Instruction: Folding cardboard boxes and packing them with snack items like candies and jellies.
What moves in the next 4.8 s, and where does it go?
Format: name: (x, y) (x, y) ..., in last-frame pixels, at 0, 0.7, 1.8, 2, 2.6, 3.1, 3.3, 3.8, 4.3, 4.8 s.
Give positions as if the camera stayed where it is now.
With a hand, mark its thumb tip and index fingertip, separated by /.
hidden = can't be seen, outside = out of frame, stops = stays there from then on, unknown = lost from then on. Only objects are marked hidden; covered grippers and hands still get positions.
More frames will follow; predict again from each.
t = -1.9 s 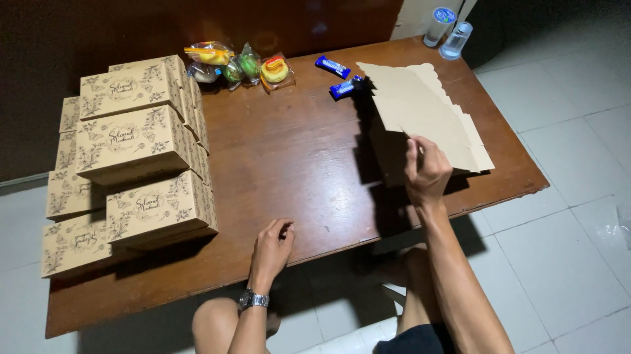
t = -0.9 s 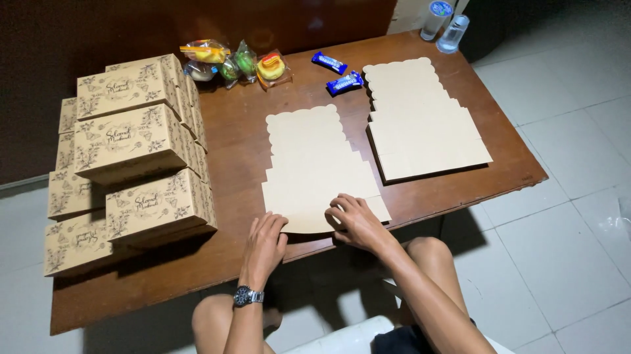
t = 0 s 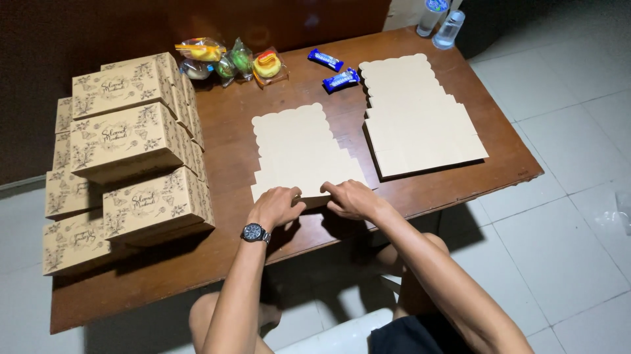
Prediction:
left hand: (300, 205)/(299, 197) (296, 193)/(302, 176) (312, 205)/(304, 176) (310, 208)/(303, 176) (283, 218)/(279, 177) (301, 211)/(301, 189) (306, 210)/(300, 194) (313, 191)/(296, 178) (300, 178)/(292, 166) (300, 175)/(295, 167)
right hand: (333, 203)/(326, 192) (313, 221)/(310, 197) (322, 225)/(322, 196) (333, 220)/(334, 193) (341, 214)/(340, 192) (329, 210)/(321, 190) (335, 208)/(327, 198) (328, 191)/(329, 189) (321, 174)/(320, 165) (320, 189)/(312, 177)

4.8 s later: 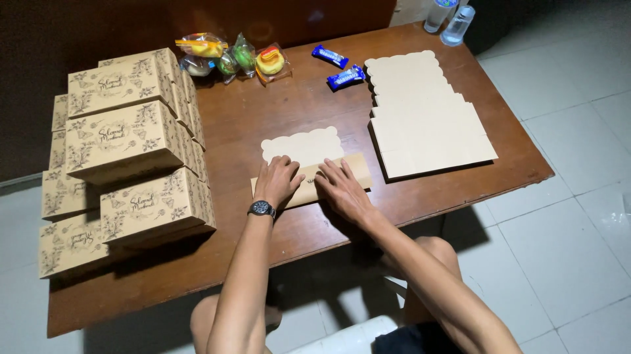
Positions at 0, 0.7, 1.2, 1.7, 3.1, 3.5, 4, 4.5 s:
flat kraft cardboard box blank: (308, 172) (308, 171) (307, 171) (309, 170) (314, 206) stops
left hand: (303, 175)/(298, 167) (315, 194)/(303, 167) (311, 204)/(299, 168) (285, 209)/(283, 174) (305, 221)/(296, 164) (303, 221)/(299, 180) (311, 207)/(315, 178) (313, 211)/(294, 178)
right hand: (324, 190)/(315, 178) (311, 218)/(311, 190) (329, 217)/(327, 189) (338, 214)/(335, 190) (309, 186)/(305, 166) (306, 201)/(306, 177) (310, 203)/(307, 180) (309, 207)/(313, 174)

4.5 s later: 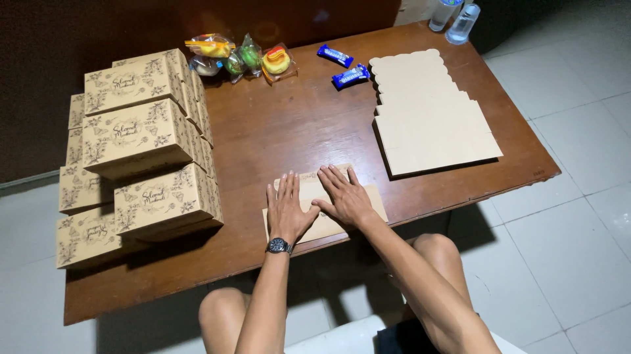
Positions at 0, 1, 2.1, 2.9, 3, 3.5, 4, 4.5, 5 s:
left hand: (317, 207)/(298, 175) (314, 211)/(292, 181) (340, 239)/(329, 219) (326, 196)/(318, 176) (327, 191)/(316, 174) (317, 200)/(309, 176) (316, 200)/(303, 177) (319, 199)/(288, 178) (304, 210)/(303, 184)
right hand: (313, 203)/(318, 172) (321, 177)/(319, 170) (322, 172)/(321, 166) (324, 215)/(317, 194) (324, 212)/(317, 195) (319, 197)/(317, 187) (305, 197)/(307, 171) (328, 191)/(340, 162) (346, 208)/(348, 185)

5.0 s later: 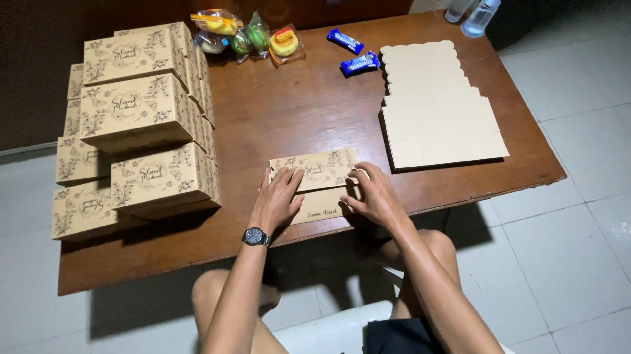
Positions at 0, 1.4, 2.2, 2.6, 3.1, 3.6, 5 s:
left hand: (303, 199)/(303, 172) (318, 151)/(303, 130) (322, 156)/(318, 132) (329, 143)/(328, 127) (330, 146)/(326, 129) (333, 149)/(327, 129) (330, 150)/(322, 124)
right hand: (346, 199)/(349, 177) (345, 171)/(352, 154) (333, 158)/(333, 141) (323, 171)/(328, 145) (332, 172)/(334, 155) (344, 143)/(343, 127) (331, 143)/(326, 125)

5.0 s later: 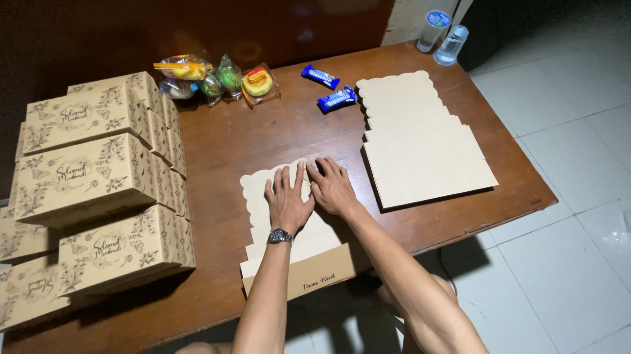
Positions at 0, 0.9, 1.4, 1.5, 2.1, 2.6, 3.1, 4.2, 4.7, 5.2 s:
flat kraft cardboard box blank: (297, 231) (297, 230) (296, 228) (296, 230) (295, 227) (295, 226) (294, 227) (296, 224) (293, 224) (286, 219)
left hand: (313, 192)/(302, 165) (312, 182)/(304, 163) (312, 180)/(307, 160) (313, 180)/(308, 161) (314, 176)/(307, 161) (310, 182)/(306, 162) (307, 185)/(306, 162) (313, 180)/(303, 158) (324, 265)/(325, 249) (309, 263)/(311, 262)
right hand: (313, 184)/(307, 165) (321, 194)/(316, 178) (319, 199)/(317, 181) (319, 200)/(317, 181) (320, 209)/(320, 196) (316, 180)/(309, 163) (312, 180)/(309, 164) (363, 235)/(369, 219) (366, 242)/(369, 232) (371, 204)/(371, 207)

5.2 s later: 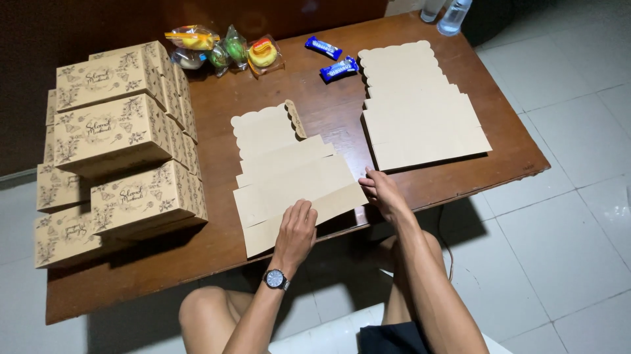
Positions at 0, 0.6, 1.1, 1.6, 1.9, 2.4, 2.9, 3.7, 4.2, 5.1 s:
flat kraft cardboard box blank: (290, 181) (287, 179) (282, 177) (281, 174) stops
left hand: (310, 220)/(312, 218) (324, 224)/(316, 213) (326, 219)/(315, 191) (288, 191)/(294, 175) (320, 181)/(322, 167) (319, 179)/(311, 166) (320, 188)/(310, 165) (314, 185)/(315, 177) (317, 204)/(314, 175) (324, 210)/(314, 174)
right hand: (369, 168)/(369, 173) (350, 169)/(338, 171) (340, 183)/(329, 167) (293, 216)/(301, 188) (293, 221)/(295, 192) (301, 229)/(294, 210) (345, 184)/(342, 169) (323, 218)/(329, 207) (328, 218)/(328, 208) (330, 217)/(326, 202)

